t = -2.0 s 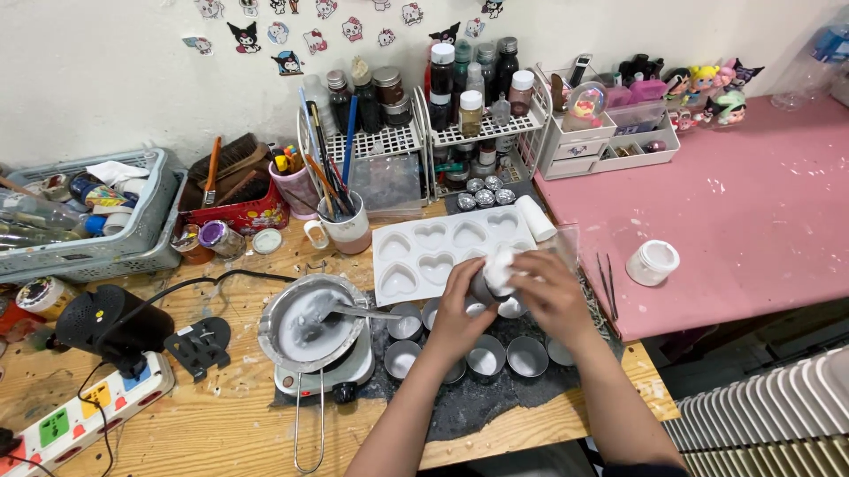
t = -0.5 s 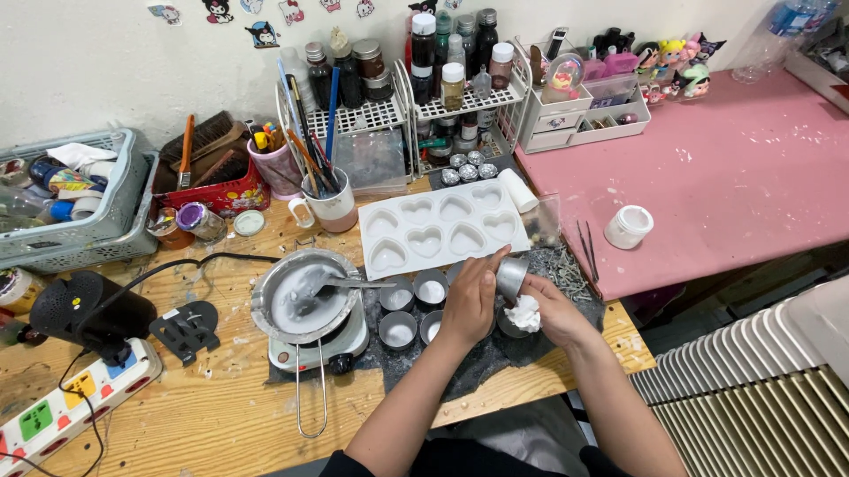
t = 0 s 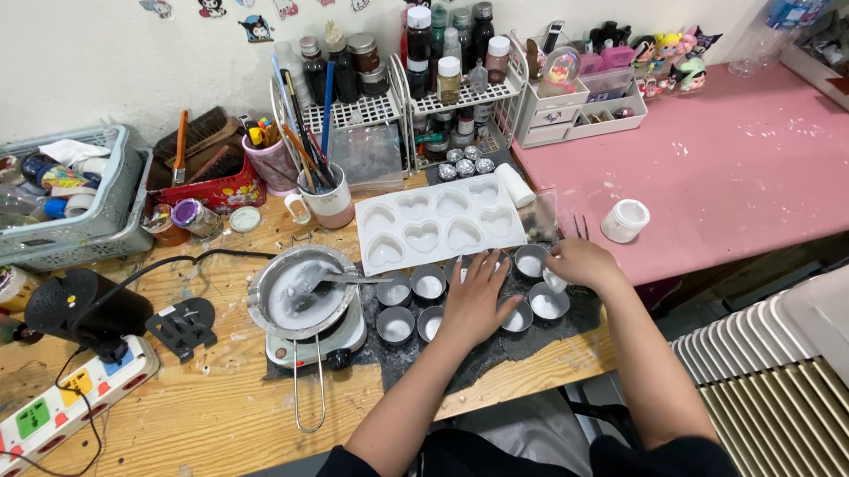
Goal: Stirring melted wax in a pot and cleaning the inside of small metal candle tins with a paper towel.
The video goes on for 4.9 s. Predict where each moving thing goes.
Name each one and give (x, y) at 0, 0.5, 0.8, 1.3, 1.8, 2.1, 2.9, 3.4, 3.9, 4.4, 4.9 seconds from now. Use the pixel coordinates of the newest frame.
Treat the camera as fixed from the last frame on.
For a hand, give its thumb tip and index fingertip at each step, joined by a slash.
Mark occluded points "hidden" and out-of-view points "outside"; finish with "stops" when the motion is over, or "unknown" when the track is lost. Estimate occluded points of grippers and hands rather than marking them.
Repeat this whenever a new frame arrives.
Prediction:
small metal candle tin: (548, 302) (547, 298) (555, 283) (505, 262) (499, 269) (514, 275) (524, 268) (520, 266) (518, 274) (521, 272) (534, 254)
crumpled white paper towel: (553, 278) (579, 292) (587, 286) (536, 296) (514, 313) (525, 321) (532, 313) (524, 313) (525, 301) (524, 301) (533, 288)
left hand: (519, 299)/(505, 260) (525, 344)/(511, 290) (521, 326)/(506, 267) (518, 284)/(497, 239) (473, 263)/(494, 241) (485, 269)/(507, 249) (500, 267)/(505, 259) (496, 268)/(497, 275) (493, 260)/(506, 273) (495, 261)/(501, 277) (441, 273)/(439, 269)
right hand: (547, 260)/(552, 259) (554, 297)/(571, 287) (567, 282)/(575, 279) (525, 265)/(519, 271) (508, 280)/(502, 292) (513, 290)/(509, 298) (529, 277)/(527, 295) (519, 281)/(517, 296) (520, 278)/(505, 273) (521, 275)/(509, 274) (538, 261)/(527, 254)

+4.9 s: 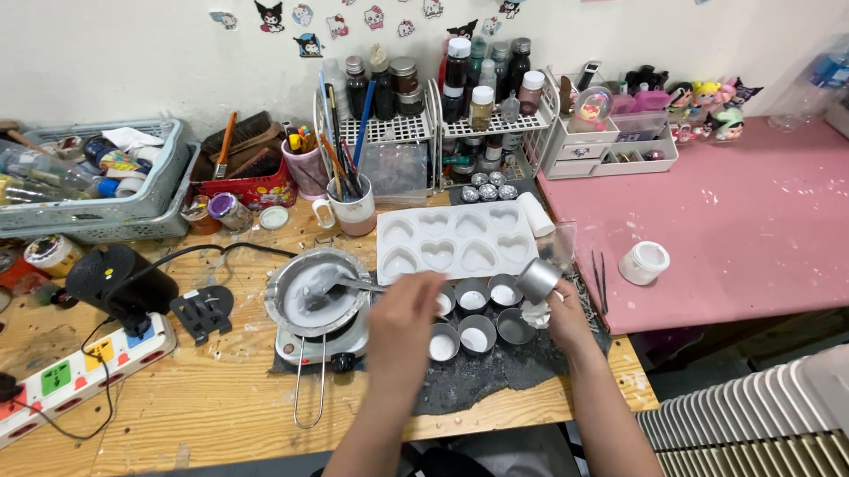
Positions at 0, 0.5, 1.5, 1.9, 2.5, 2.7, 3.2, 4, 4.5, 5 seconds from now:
small metal candle tin: (537, 280) (527, 282) (471, 283) (474, 293) (469, 292) (471, 301) (484, 293) (481, 287) (498, 294) (550, 315)
crumpled white paper towel: (535, 314) (530, 314) (480, 277) (491, 306) (480, 305) (477, 304) (501, 309) (536, 321) (528, 325) (573, 340)
left hand: (439, 283)/(438, 279) (468, 291)/(456, 260) (460, 274)/(480, 277) (475, 292)/(479, 271) (469, 275)/(476, 283) (470, 278)/(477, 293) (492, 296)/(491, 274) (494, 314)/(473, 267) (507, 319)/(486, 270) (523, 338)/(527, 296)
right hand: (542, 287)/(532, 280) (534, 290)/(524, 289) (480, 317)/(466, 295) (495, 298)/(485, 290) (494, 329)/(479, 313) (501, 329)/(478, 311) (508, 299)/(498, 296) (542, 286)/(528, 280) (521, 291)/(516, 277) (561, 312)/(570, 308)

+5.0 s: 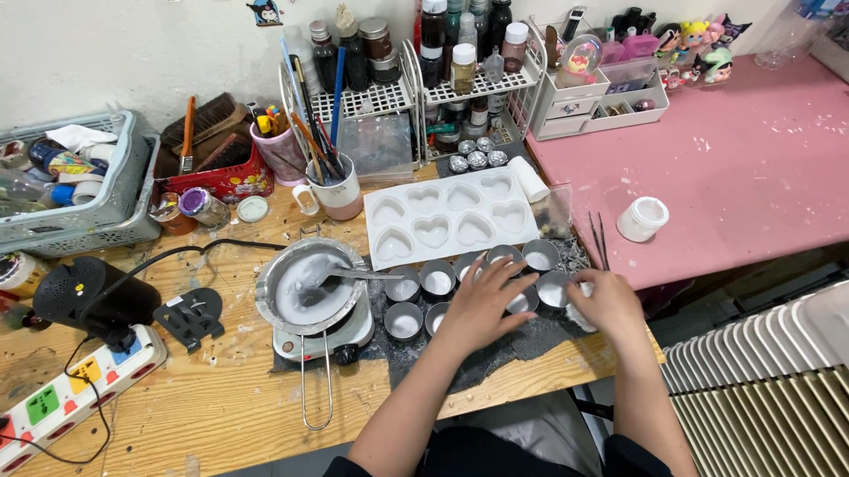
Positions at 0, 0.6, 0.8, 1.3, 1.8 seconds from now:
small metal candle tin: (556, 289) (541, 322) (534, 337) stops
crumpled white paper towel: (581, 311) (548, 291) (520, 277) (538, 281) (556, 198)
left hand: (533, 318)/(534, 274) (538, 301)/(537, 284) (515, 282)/(521, 269) (520, 296)/(524, 274) (521, 356)/(525, 321)
right hand: (567, 285)/(575, 279) (555, 290)/(557, 271) (533, 299)/(529, 281) (547, 292)/(548, 270) (559, 200)/(567, 198)

